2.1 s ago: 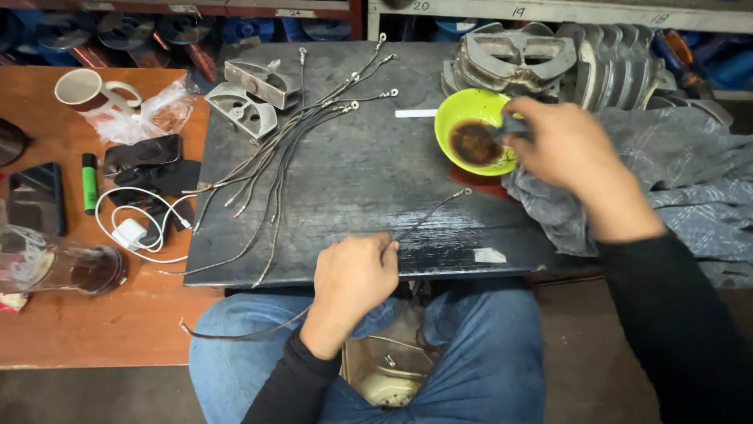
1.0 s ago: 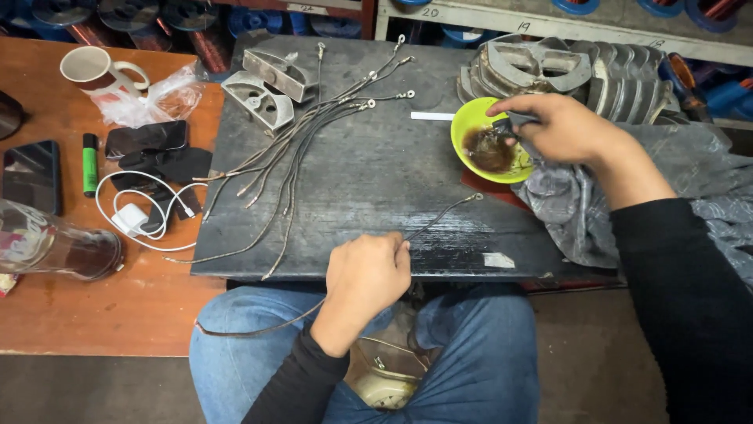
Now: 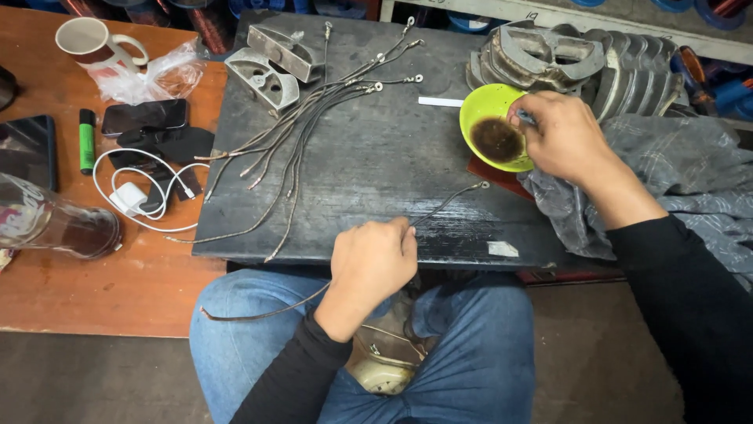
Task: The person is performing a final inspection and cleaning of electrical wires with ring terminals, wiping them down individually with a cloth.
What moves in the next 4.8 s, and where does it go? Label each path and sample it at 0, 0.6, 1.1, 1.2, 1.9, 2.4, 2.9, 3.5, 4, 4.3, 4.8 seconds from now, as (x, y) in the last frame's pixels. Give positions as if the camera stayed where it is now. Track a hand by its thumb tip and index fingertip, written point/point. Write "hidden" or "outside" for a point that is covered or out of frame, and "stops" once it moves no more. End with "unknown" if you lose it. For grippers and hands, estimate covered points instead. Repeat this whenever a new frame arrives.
braided wire with ring terminal: (415, 224) (411, 219) (396, 242) (395, 244) (403, 235) (405, 235) stops
grey checked cloth: (671, 183) (653, 191) (617, 198) (612, 197) (582, 196) (579, 199) (585, 199) (618, 199) stops
left hand: (410, 233)/(398, 250) (405, 231)/(405, 219) (395, 254)/(389, 244) (390, 257)/(385, 251) (399, 242)/(395, 242) stops
right hand: (519, 124)/(512, 116) (479, 174)/(456, 149) (432, 219)/(428, 212) (435, 220)/(432, 212) (420, 233)/(414, 231) (420, 236)/(416, 235) (431, 240)/(428, 240) (479, 218)/(475, 221) (467, 211)/(467, 208) (459, 213)/(459, 212) (463, 212)/(462, 216)

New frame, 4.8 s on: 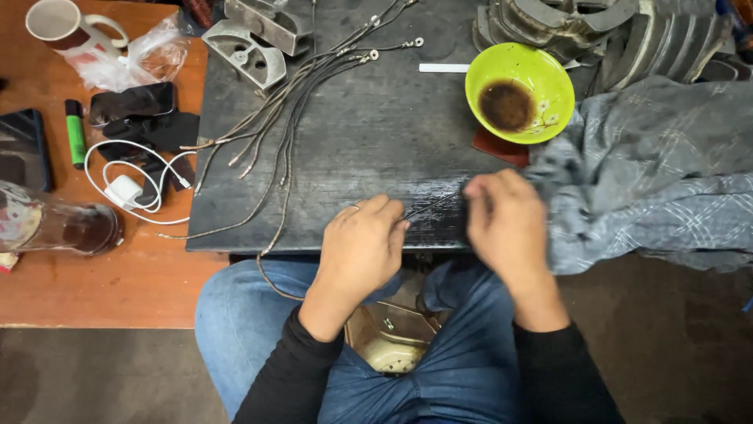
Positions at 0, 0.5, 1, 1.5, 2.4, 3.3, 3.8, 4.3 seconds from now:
braided wire with ring terminal: (409, 217) (409, 216) (409, 218) (410, 220) (414, 217) (410, 219) (395, 223) (398, 225)
grey checked cloth: (647, 174) (644, 177) (653, 175) (672, 177) (666, 176) (649, 182) (626, 181) (615, 181)
left hand: (403, 229)/(398, 229) (404, 228)/(397, 230) (403, 228)/(396, 230) (404, 228)/(397, 229) (402, 228)/(406, 227) (402, 233)/(402, 223) (387, 237)/(384, 242) (388, 233)/(390, 236)
right hand: (469, 194)/(467, 198) (458, 194)/(460, 200) (492, 187)/(493, 191) (504, 187)/(501, 187) (481, 195)/(477, 197) (438, 212)/(435, 216) (413, 219)/(409, 223) (423, 215)/(419, 221)

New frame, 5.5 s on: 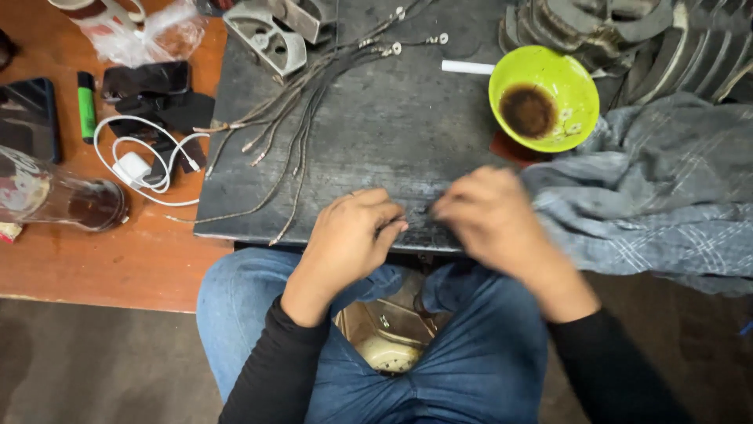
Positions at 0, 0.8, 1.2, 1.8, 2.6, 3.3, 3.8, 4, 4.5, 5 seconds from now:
braided wire with ring terminal: (409, 218) (412, 220) (410, 220) (411, 220) (413, 221) (413, 220) (426, 213) stops
grey checked cloth: (647, 192) (654, 195) (651, 197) (640, 199) (647, 199) (647, 196) (633, 200) (639, 198) (640, 196) (649, 198)
left hand: (400, 225)/(399, 225) (400, 226)/(403, 219) (399, 226)/(401, 221) (399, 229)/(397, 226) (402, 225)/(397, 227) (407, 227)/(396, 225) (419, 223)/(412, 220) stops
right hand: (443, 215)/(438, 220) (457, 215)/(457, 216) (456, 214)/(457, 220) (434, 223)/(435, 230) (453, 214)/(455, 221) (455, 211)/(457, 217) (445, 218)/(448, 225) (453, 208)/(457, 216) (449, 210)/(452, 214) (445, 210)/(441, 209)

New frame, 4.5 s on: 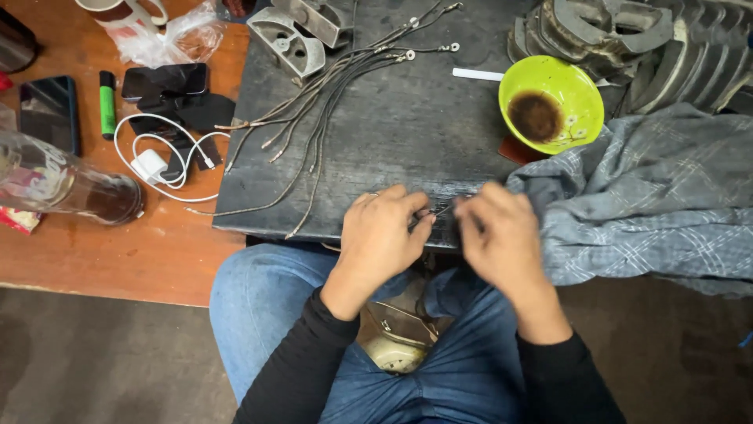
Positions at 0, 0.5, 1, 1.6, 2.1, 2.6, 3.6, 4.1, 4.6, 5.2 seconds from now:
braided wire with ring terminal: (437, 214) (436, 213) (438, 214) (439, 212) (439, 214) (438, 212) (453, 208) stops
grey checked cloth: (645, 198) (653, 199) (657, 201) (664, 202) (673, 203) (673, 201) (696, 199) (676, 195) (677, 198) (669, 200)
left hand: (430, 220)/(420, 221) (431, 220)/(421, 221) (431, 221)/(419, 222) (431, 221)/(420, 222) (430, 222)/(421, 219) (431, 222)/(422, 219) (444, 218)/(439, 211) stops
right hand: (458, 209)/(462, 213) (455, 209)/(452, 208) (468, 203)/(469, 203) (455, 205)/(457, 210) (465, 202)/(465, 206) (474, 199)/(475, 202) (515, 190)/(520, 187) (487, 192)/(485, 193) (488, 197)/(487, 200) (465, 207)/(461, 212)

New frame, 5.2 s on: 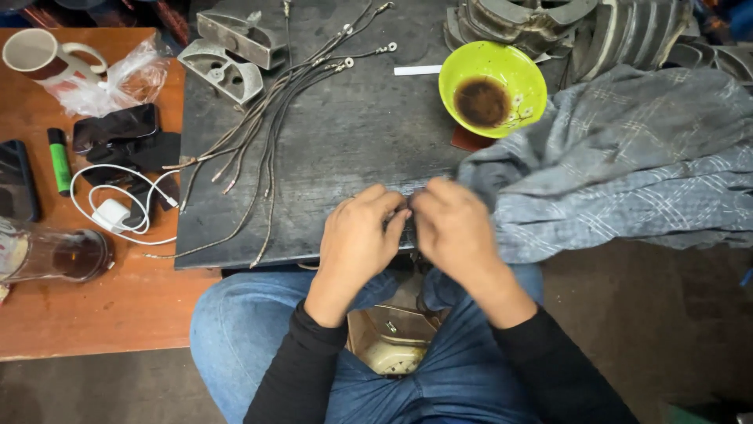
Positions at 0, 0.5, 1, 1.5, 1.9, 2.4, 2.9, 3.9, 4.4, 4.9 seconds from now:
grey checked cloth: (616, 165) (630, 166) (647, 166) (640, 167) (633, 165) (645, 165) (639, 163) (632, 164) (632, 164) (621, 163)
right hand: (426, 204)/(423, 209) (421, 203)/(422, 210) (425, 206)/(424, 210) (441, 194)/(441, 198) (438, 196)/(440, 201) (454, 187)/(455, 197) (432, 203)/(429, 208) (436, 202)/(433, 208) (451, 180)/(453, 179) (428, 195)/(431, 196)

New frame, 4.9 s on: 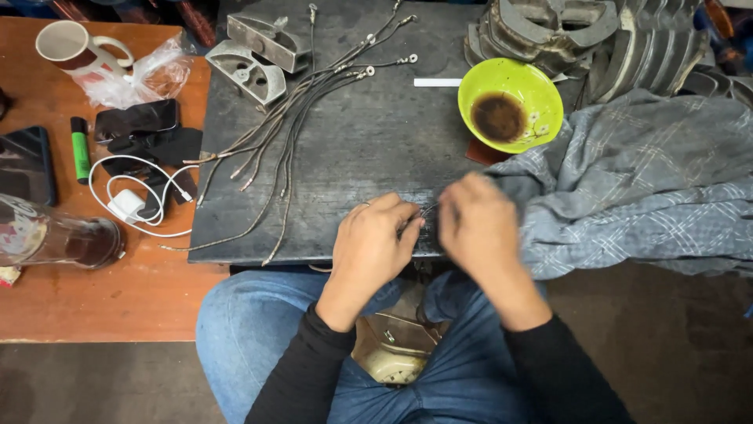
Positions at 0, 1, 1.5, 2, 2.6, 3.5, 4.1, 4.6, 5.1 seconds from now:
grey checked cloth: (635, 184) (636, 183) (615, 183) (630, 184) (618, 186) (653, 179) (645, 176) (636, 181) (643, 179)
left hand: (419, 224)/(417, 217) (418, 225)/(417, 218) (417, 223)/(417, 219) (418, 224)/(417, 217) (418, 223)/(416, 217) (420, 223)/(418, 215) (416, 247)/(414, 227) (421, 233)/(425, 234) (421, 233)/(423, 233)
right hand: (441, 204)/(444, 205) (445, 196)/(449, 199) (432, 209)/(433, 210) (447, 196)/(448, 195) (429, 208)/(432, 209) (499, 178)/(502, 174) (493, 201)/(493, 193) (454, 217)/(453, 217) (476, 213)/(479, 217)

